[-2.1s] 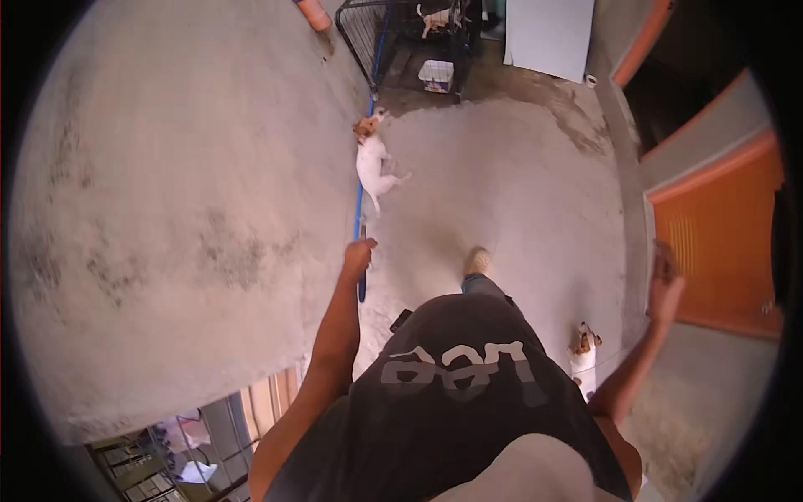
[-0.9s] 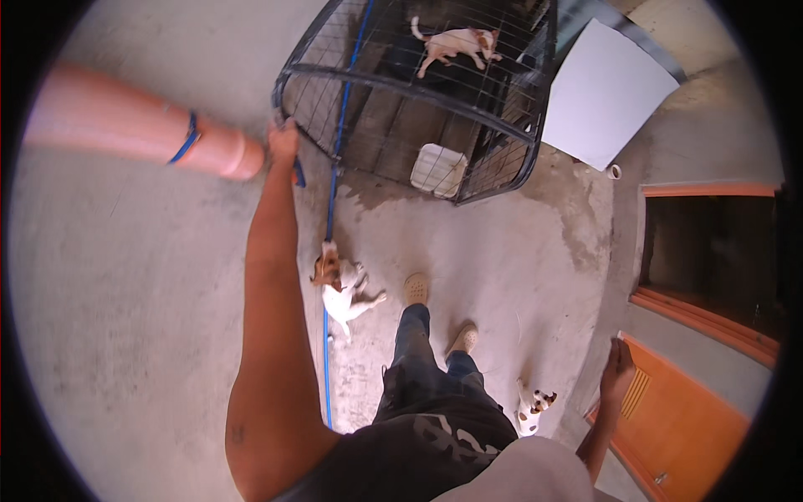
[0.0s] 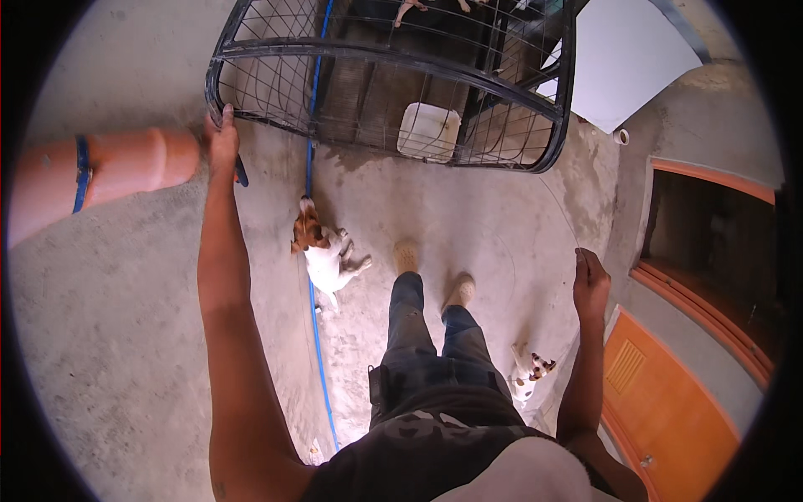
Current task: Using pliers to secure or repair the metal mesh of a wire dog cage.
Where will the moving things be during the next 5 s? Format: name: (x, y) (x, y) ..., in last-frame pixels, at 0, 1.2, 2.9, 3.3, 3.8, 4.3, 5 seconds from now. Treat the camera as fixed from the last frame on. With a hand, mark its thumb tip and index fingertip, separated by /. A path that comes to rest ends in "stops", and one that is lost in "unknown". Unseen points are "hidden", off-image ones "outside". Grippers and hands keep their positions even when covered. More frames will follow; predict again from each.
blue and orange pliers: (233, 153) (251, 126) (391, 351) (367, 391) (318, 320) (320, 321) (370, 220)
long thin metal wire: (552, 201) (639, 212) (669, 411) (498, 324) (498, 301) (497, 283) (485, 252)
left hand: (228, 105)/(222, 110) (231, 67)/(214, 84) (391, 333)/(388, 333) (372, 368)/(366, 368) (319, 288)/(322, 292) (329, 281)/(330, 298) (383, 190)/(380, 196)
right hand: (583, 256)/(582, 249) (651, 245)/(643, 246) (700, 312)/(692, 281) (521, 331)/(517, 327) (545, 312)/(544, 311) (501, 311)/(500, 309) (498, 286)/(495, 278)

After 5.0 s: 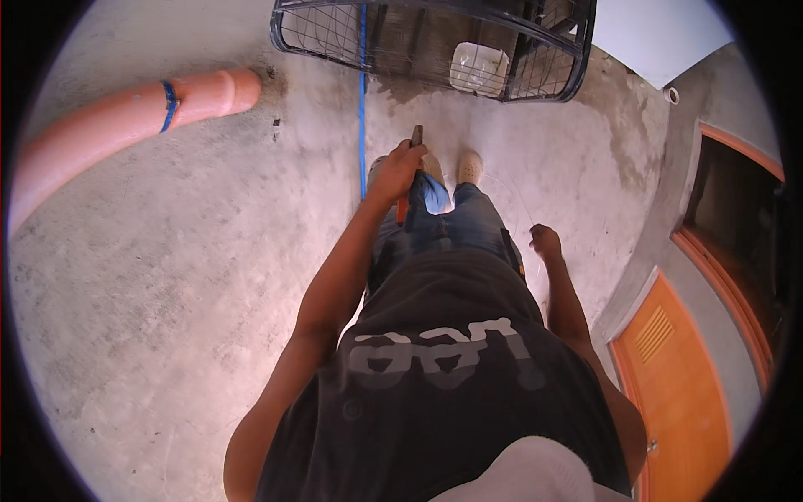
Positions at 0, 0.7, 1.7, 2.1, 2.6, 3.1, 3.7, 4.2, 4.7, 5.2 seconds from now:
blue and orange pliers: (412, 173) (363, 64) (347, 215) (348, 213) (365, 241) (374, 219) (451, 126) (457, 110) (467, 107) (462, 102)
long thin metal wire: (526, 207) hidden (476, 234) (475, 246) (473, 260) (504, 260) (529, 162) (512, 134) (533, 176) (518, 165)
left hand: (422, 150)/(421, 154) (429, 78)/(418, 81) (394, 233)/(376, 212) (381, 246)/(374, 228) (378, 260)/(367, 242) (380, 223)/(370, 212) (452, 103)/(452, 104) (455, 82)/(441, 84) (466, 76)/(463, 76) (461, 72)/(453, 76)
right hand: (534, 240)/(532, 233) (583, 319)/(583, 322) (465, 273)/(464, 277) (456, 275)/(456, 276) (466, 288)/(463, 288) (511, 275)/(511, 271) (536, 170)/(536, 169) (515, 137)/(517, 136) (511, 140)/(513, 139) (494, 127)/(497, 127)

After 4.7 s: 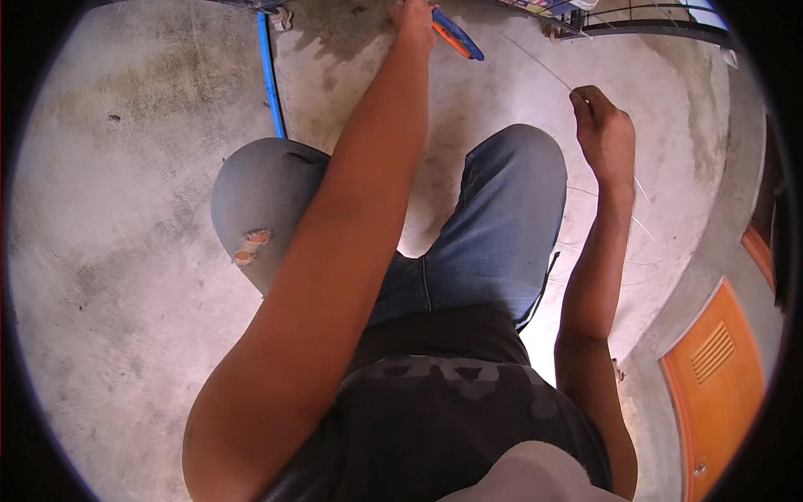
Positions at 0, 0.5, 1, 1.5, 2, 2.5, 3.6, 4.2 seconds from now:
blue and orange pliers: (445, 29) (430, 21) (428, 31) (402, 34) (419, 124) (416, 117) stops
long thin metal wire: (640, 188) (627, 170) (627, 128) (639, 113) (638, 115) (641, 107) (636, 121) (599, 125)
left hand: outside outside outside outside (453, 87)/(435, 85) (437, 4)/outside outside (429, 7)/(429, 2)
right hand: (576, 97)/(577, 95) (546, 63)/(550, 63) (506, 5)/outside outside outside outside outside outside

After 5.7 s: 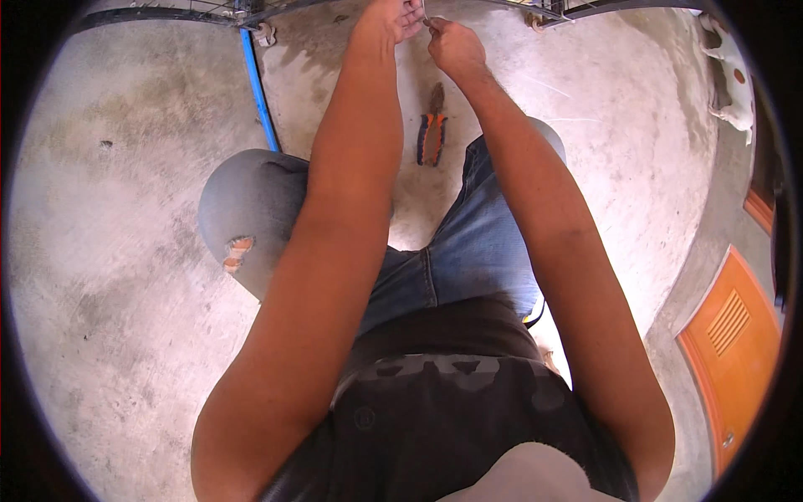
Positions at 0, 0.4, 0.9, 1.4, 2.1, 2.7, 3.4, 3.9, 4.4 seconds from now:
blue and orange pliers: (433, 123) (433, 123) (433, 123) (440, 106) (431, 104) (488, 126) (502, 44) (452, 27) (446, 22)
long thin metal wire: (552, 90) (569, 121) (548, 106) (559, 109) (613, 156) (534, 217) (620, 170) (593, 117) (567, 92)
left hand: outside outside/(430, 2) outside outside outside outside (415, 9)/(418, 3) (417, 9)/(423, 8) (422, 9)/(422, 6)
right hand: (435, 39)/(429, 28) (438, 36)/(433, 26) (456, 87)/(471, 97) (438, 116)/(454, 113) (443, 121)/(451, 122) (535, 147)/(524, 150) (559, 64)/(544, 45) (484, 38)/(478, 25) (478, 25)/(471, 13)

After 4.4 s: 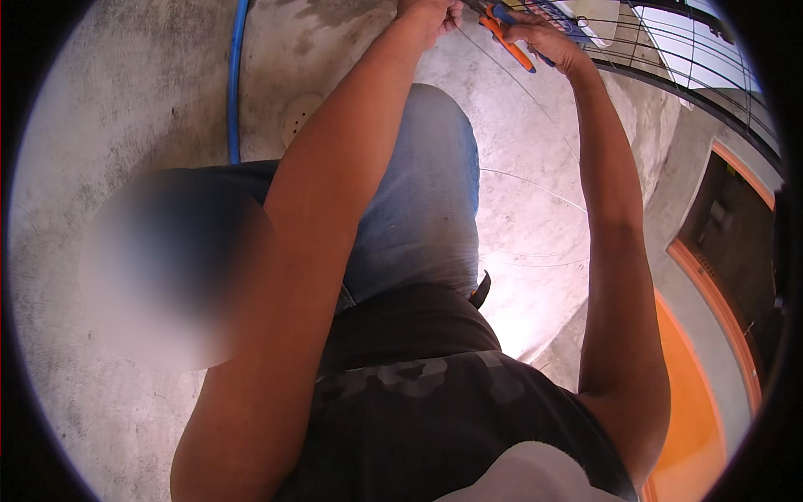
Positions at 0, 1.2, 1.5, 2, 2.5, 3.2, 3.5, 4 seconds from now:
blue and orange pliers: (502, 28) (496, 21) (492, 22) (493, 20) (495, 22) (492, 26) (483, 18) (475, 18)
long thin metal wire: (552, 122) (569, 183) (566, 202) (565, 204) (543, 224) (598, 218) (578, 234) (562, 237)
left hand: (450, 1)/outside outside outside outside outside (473, 20)/(472, 23) (504, 19)/(495, 26) (493, 14)/(486, 25)
right hand: (504, 38)/(495, 24) (495, 42)/(493, 33) (494, 61)/(486, 48) (507, 52)/(494, 31) (499, 51)/(502, 49) (494, 55)/(494, 60) (483, 65)/(485, 63) (463, 57)/(475, 60)

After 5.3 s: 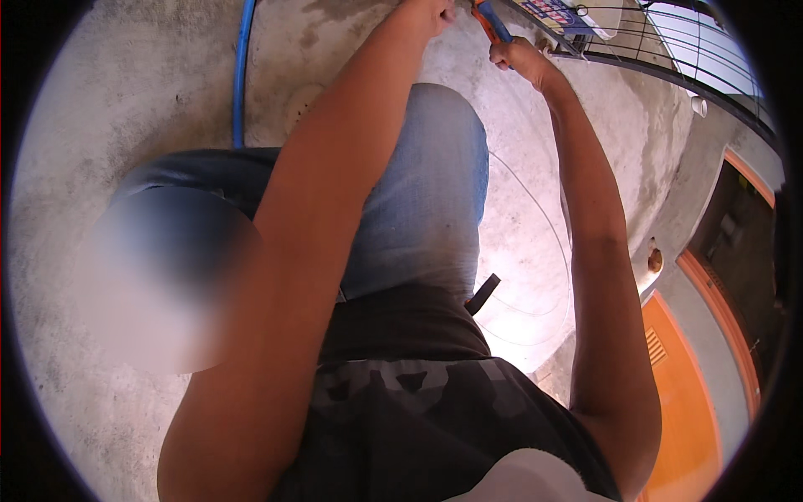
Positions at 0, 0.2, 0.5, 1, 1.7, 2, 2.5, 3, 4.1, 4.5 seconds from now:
blue and orange pliers: (486, 15) (497, 20) (492, 17) (490, 19) (485, 17) (479, 26) (480, 22) (494, 24) (495, 29) (492, 33)
long thin metal wire: (562, 245) (508, 240) (513, 245) (522, 237) (523, 233) (526, 232) (506, 245) (541, 239) (522, 238) (522, 242)
left hand: outside outside outside outside outside outside/(445, 2) outside outside outside outside
right hand: (491, 54)/(505, 65) (502, 52)/(509, 60) (502, 54)/(489, 59) (499, 51)/(484, 32) (485, 49)/(485, 53) (472, 52)/(478, 57) (477, 48)/(479, 58) (503, 58)/(488, 30) (501, 59)/(494, 41) (492, 63)/(490, 56)

